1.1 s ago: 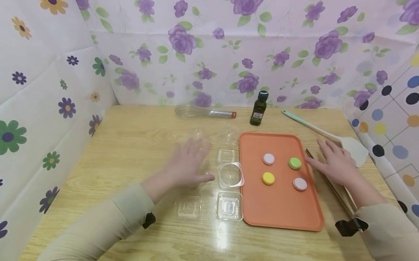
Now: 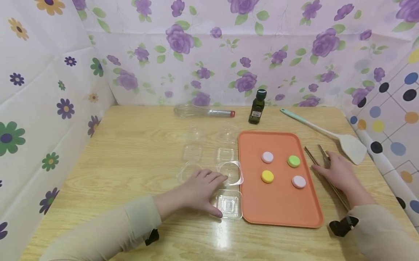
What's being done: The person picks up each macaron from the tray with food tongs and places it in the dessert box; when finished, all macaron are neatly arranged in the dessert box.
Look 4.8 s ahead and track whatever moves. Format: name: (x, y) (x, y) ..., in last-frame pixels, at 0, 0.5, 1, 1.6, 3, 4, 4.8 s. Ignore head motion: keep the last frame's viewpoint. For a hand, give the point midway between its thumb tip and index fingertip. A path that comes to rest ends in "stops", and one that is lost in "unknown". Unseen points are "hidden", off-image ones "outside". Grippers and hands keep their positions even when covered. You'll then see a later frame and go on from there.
metal food tongs: (338, 185) (337, 181) (339, 177) (346, 192) (329, 190) (281, 195) (276, 198)
pale lavender macaron: (299, 181) (299, 181) (299, 181) (299, 181) (282, 178) (237, 196) (231, 201)
right hand: (315, 157) (315, 155) (312, 158) (305, 176) (288, 182) (246, 196) (239, 201)

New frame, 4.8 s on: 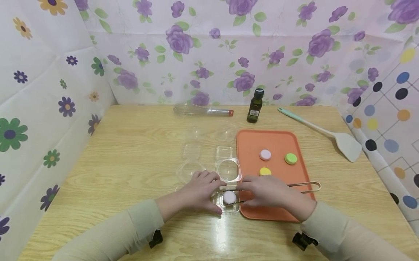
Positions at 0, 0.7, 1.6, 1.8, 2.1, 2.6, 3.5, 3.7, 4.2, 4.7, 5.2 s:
metal food tongs: (272, 191) (273, 192) (294, 185) (300, 184) (307, 183) (311, 182) (311, 181) (311, 179) (297, 164) (275, 152) (265, 151)
yellow macaron: (265, 173) (265, 173) (265, 173) (265, 173) (265, 173) (266, 173) (265, 172) (264, 170) (252, 154) (234, 146) (227, 146)
left hand: (222, 197) (222, 197) (221, 165) (220, 157) (218, 150) (218, 145) stops
right hand: (237, 197) (238, 198) (257, 184) (262, 181) (269, 179) (273, 177) (274, 176) (273, 175) (261, 158) (243, 149) (234, 149)

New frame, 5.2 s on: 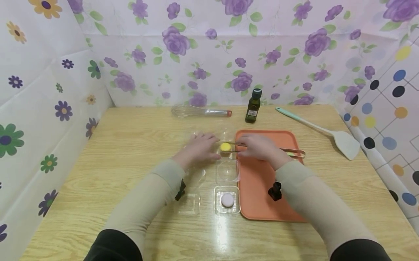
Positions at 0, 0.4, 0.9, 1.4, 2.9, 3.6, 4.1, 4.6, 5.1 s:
metal food tongs: (263, 151) (262, 149) (262, 149) (263, 149) (297, 154) (308, 160) (305, 160) (288, 150) (264, 143)
pale pink macaron: (264, 155) (264, 155) (264, 155) (264, 155) (264, 155) (265, 154) (262, 152) (246, 143) (224, 140)
left hand: (219, 147) (219, 147) (218, 147) (218, 147) (188, 146) stops
right hand: (233, 149) (233, 150) (233, 151) (232, 149) (262, 149) (272, 156) (269, 156) (254, 148) (232, 143)

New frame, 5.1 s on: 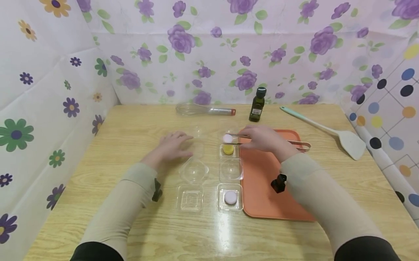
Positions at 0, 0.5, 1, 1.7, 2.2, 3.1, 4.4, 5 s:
metal food tongs: (268, 142) (249, 142) (237, 141) (229, 142) (228, 144) (237, 144) (297, 154) (321, 161)
pale pink macaron: (228, 138) (211, 140) (201, 141) (196, 146) stops
right hand: (235, 141) (219, 142) (208, 143) (202, 147) (203, 148) (211, 144) (264, 145) (285, 148)

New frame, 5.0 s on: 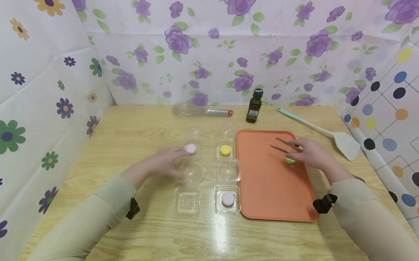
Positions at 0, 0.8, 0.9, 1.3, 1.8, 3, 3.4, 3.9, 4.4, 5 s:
metal food tongs: (317, 162) (337, 171) (339, 171) (339, 172) (326, 168) (264, 169) (244, 178) (230, 184) stops
green macaron: (290, 159) (290, 159) (290, 159) (290, 158) (278, 156) (220, 170) (202, 187) (189, 198) stops
left hand: (187, 164) (184, 196) stops
right hand: (282, 149) (297, 156) (299, 159) (298, 162) (288, 160) (232, 170) (215, 184) (202, 194) stops

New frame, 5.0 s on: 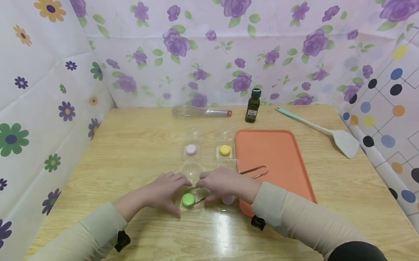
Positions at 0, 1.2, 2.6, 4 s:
metal food tongs: (228, 185) (275, 173) (338, 177) (338, 183)
left hand: (184, 198) (181, 199) (183, 197) (192, 178)
right hand: (200, 194) (240, 173) (308, 155) (308, 153)

